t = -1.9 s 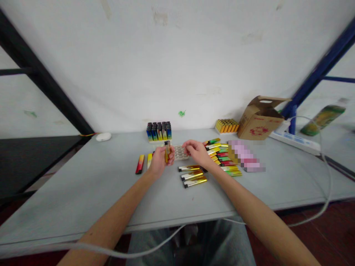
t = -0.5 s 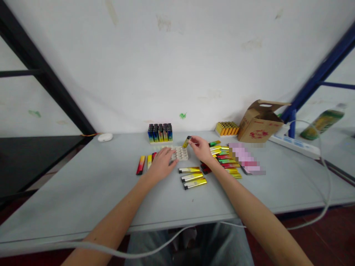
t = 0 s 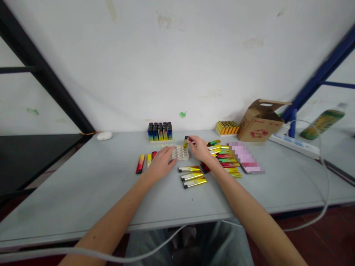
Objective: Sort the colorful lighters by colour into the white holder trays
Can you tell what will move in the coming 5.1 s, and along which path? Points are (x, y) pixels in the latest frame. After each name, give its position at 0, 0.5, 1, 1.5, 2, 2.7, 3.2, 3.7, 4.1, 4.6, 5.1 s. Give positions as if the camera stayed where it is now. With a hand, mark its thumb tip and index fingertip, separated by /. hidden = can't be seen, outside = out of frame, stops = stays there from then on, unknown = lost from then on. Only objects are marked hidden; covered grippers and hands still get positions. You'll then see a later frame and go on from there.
gold and silver lighter: (189, 169) (189, 169) (185, 167) (183, 148) (179, 152) (179, 154) (173, 151) (164, 152) stops
left hand: (175, 159)/(177, 148) (177, 158)/(177, 150) (174, 150)/(176, 145) (184, 159)/(184, 153) (184, 154)/(185, 151) (184, 155)/(183, 156) (181, 153)/(178, 156) (163, 138)/(165, 157) stops
right hand: (188, 141)/(185, 142) (192, 142)/(189, 139) (181, 172)/(183, 170) (181, 148)/(185, 149) (184, 146)/(182, 146) (184, 148)/(180, 151) (186, 145)/(183, 147) (187, 144)/(184, 148) stops

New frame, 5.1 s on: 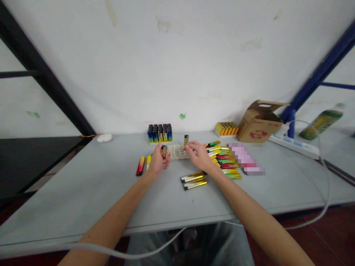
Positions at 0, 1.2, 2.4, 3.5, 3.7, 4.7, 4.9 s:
gold and silver lighter: (164, 153) (178, 153) (183, 151) (180, 143) stops
left hand: (161, 141)/(166, 157) (182, 151)/(180, 150) (183, 157)/(185, 151) (173, 152)/(175, 149) (173, 152)/(175, 151) (166, 157)/(170, 162) (166, 155)/(170, 160)
right hand: (186, 147)/(183, 151) (180, 150)/(180, 149) (181, 150)/(183, 148) (180, 142)/(179, 139) (182, 141)/(181, 139) (184, 143)/(180, 136) (184, 148)/(179, 145)

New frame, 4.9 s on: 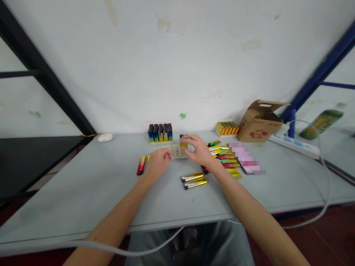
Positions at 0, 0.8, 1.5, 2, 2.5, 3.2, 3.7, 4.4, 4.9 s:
gold and silver lighter: (192, 177) (188, 168) (183, 162) (179, 173) (190, 150) (193, 149) (194, 145) (191, 145) (191, 147)
gold and silver lighter: (195, 183) (195, 183) (182, 166) (177, 177) (190, 171) stops
right hand: (184, 148)/(179, 144) (185, 178)/(187, 173) (176, 167)/(171, 163) (174, 176)/(161, 171) (181, 149)/(176, 147) (184, 152)/(181, 147) (182, 148)/(189, 152) (189, 140)/(190, 148) (189, 142)/(193, 151)

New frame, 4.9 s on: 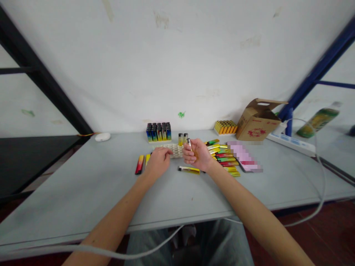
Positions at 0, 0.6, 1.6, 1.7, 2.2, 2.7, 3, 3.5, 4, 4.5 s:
gold and silver lighter: (190, 146) (184, 146) (171, 147) (169, 148) (162, 149) (159, 149) (161, 150) (158, 149) stops
left hand: (167, 154)/(173, 155) (170, 150)/(173, 150) (180, 152)/(177, 152) (178, 150)/(175, 152) (161, 138)/(167, 152) (157, 137)/(160, 154) (159, 137)/(162, 155) (157, 139)/(157, 155) stops
right hand: (188, 141)/(191, 149) (182, 141)/(179, 141) (182, 141)/(180, 145) (183, 140)/(180, 145) (186, 137)/(179, 145) (185, 138)/(179, 147) stops

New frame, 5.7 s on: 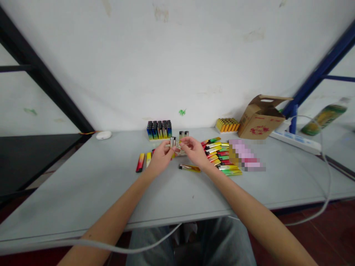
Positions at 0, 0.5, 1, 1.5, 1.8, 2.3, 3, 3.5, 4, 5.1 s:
gold and silver lighter: (173, 146) (175, 149) (176, 154) (177, 147) (171, 143) (173, 136) (176, 137) stops
gold and silver lighter: (190, 168) (190, 168) (190, 168) (190, 168) (190, 168) (190, 168) (190, 168) (190, 168) (184, 168) (192, 142)
left hand: (179, 148)/(176, 144) (179, 147)/(179, 151) (177, 150)/(182, 158) (180, 149)/(180, 145) (172, 146)/(168, 132) (173, 137)/(172, 129) (174, 138)/(174, 131) (173, 140)/(176, 131) (173, 143)/(173, 131) (171, 145)/(173, 145)
right hand: (180, 144)/(180, 142) (181, 143)/(178, 139) (178, 147)/(173, 146) (182, 139)/(181, 140) (189, 134)/(186, 137) (191, 134)/(188, 135) (191, 135)/(188, 136) (178, 162)/(184, 163) (183, 173)/(185, 169) (192, 131)/(189, 145)

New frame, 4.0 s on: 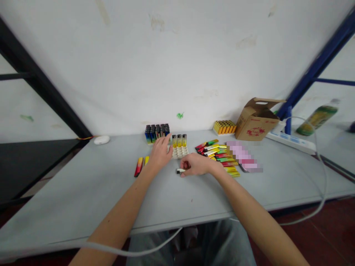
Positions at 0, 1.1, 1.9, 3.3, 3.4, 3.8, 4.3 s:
gold and silver lighter: (183, 171) (190, 145) (193, 146) (188, 145) (189, 145) (193, 145) (189, 145)
left hand: (171, 146)/(171, 134) (169, 148)/(171, 148) (170, 148)/(171, 148) (169, 147)/(172, 148) (170, 147)/(172, 148) stops
right hand: (182, 177)/(184, 172) (190, 134)/(187, 148) (192, 139)/(194, 149) (191, 141)/(179, 139) (191, 141)/(180, 140) (191, 142)/(187, 148) (185, 142)/(187, 141)

